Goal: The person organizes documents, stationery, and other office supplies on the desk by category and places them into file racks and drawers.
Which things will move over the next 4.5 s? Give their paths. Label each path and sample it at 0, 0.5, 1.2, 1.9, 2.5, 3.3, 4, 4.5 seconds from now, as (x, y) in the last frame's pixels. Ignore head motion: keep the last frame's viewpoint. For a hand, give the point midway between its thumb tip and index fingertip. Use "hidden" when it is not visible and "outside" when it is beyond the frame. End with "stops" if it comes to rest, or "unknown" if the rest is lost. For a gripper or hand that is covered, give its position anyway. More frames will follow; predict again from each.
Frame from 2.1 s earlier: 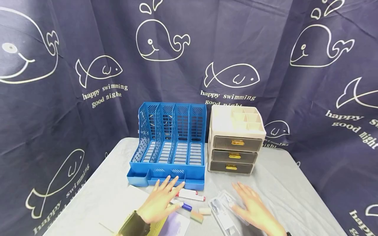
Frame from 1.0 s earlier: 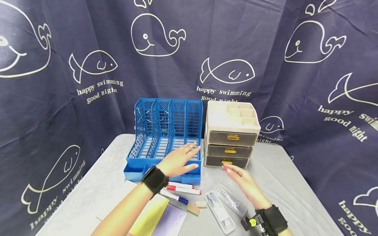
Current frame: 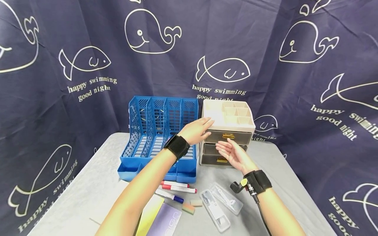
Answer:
translucent gray drawer with gold handle: (229, 137) (228, 136) (229, 136) (229, 137) (229, 140) (230, 145) (230, 148) (229, 149)
right hand: (222, 142) (224, 139) (223, 136) (223, 137) (224, 142) (225, 151) (225, 155) (215, 169)

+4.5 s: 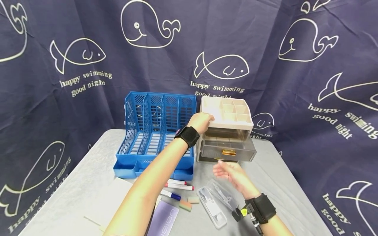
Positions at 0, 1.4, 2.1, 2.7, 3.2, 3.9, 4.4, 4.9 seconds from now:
clear plastic compass case: (223, 195) (219, 192) (219, 191) (221, 186) (222, 179) (225, 170) (227, 157) (230, 145)
right hand: (214, 167) (222, 197) (222, 198) (225, 192) (227, 185) (231, 174) (232, 160) (235, 148)

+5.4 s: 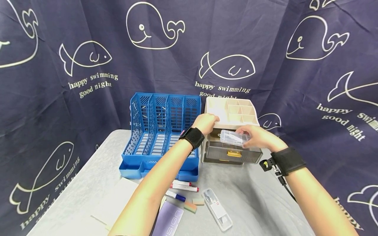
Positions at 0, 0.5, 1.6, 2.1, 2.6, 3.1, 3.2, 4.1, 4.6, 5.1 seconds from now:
clear plastic compass case: (236, 138) (232, 139) (230, 144) stops
right hand: (240, 141) (236, 142) (232, 146) (232, 146) (233, 145) (233, 144) (233, 143) (231, 140) (223, 146) (220, 159)

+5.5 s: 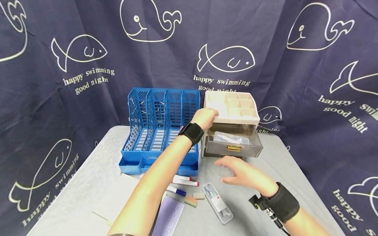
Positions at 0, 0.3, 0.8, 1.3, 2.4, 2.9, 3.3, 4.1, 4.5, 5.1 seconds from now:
clear plastic compass case with white and red label: (218, 203) (218, 203) (218, 203) (216, 201) (213, 197) (216, 191) (216, 191) (221, 179) (226, 166) (228, 156)
right hand: (218, 173) (218, 181) (216, 188) (214, 198) (213, 200) (216, 197) (217, 195) (222, 182) (228, 169) (230, 158)

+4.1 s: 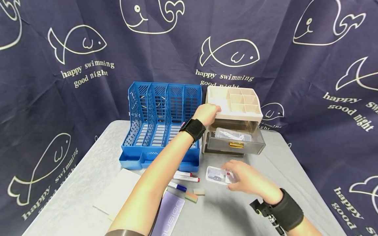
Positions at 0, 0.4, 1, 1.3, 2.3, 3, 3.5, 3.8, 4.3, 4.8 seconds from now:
clear plastic compass case with white and red label: (223, 177) (229, 164) (231, 154) (233, 147) (234, 131) stops
right hand: (224, 180) (230, 167) (233, 156) (235, 148) (236, 133) (235, 133) (233, 134) (233, 134) (234, 131) (238, 131)

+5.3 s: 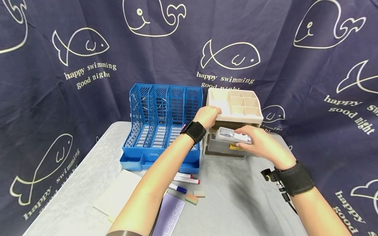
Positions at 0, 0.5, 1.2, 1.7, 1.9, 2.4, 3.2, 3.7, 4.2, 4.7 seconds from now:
translucent gray drawer with gold handle: (233, 144) (233, 144) (233, 143) (234, 142) (234, 142) (235, 140) (234, 135) (232, 130) (231, 128) (231, 126)
right hand: (236, 139) (235, 150) (232, 152) (234, 150) (235, 149) (234, 147) (235, 139) (233, 134) (232, 130) (232, 129)

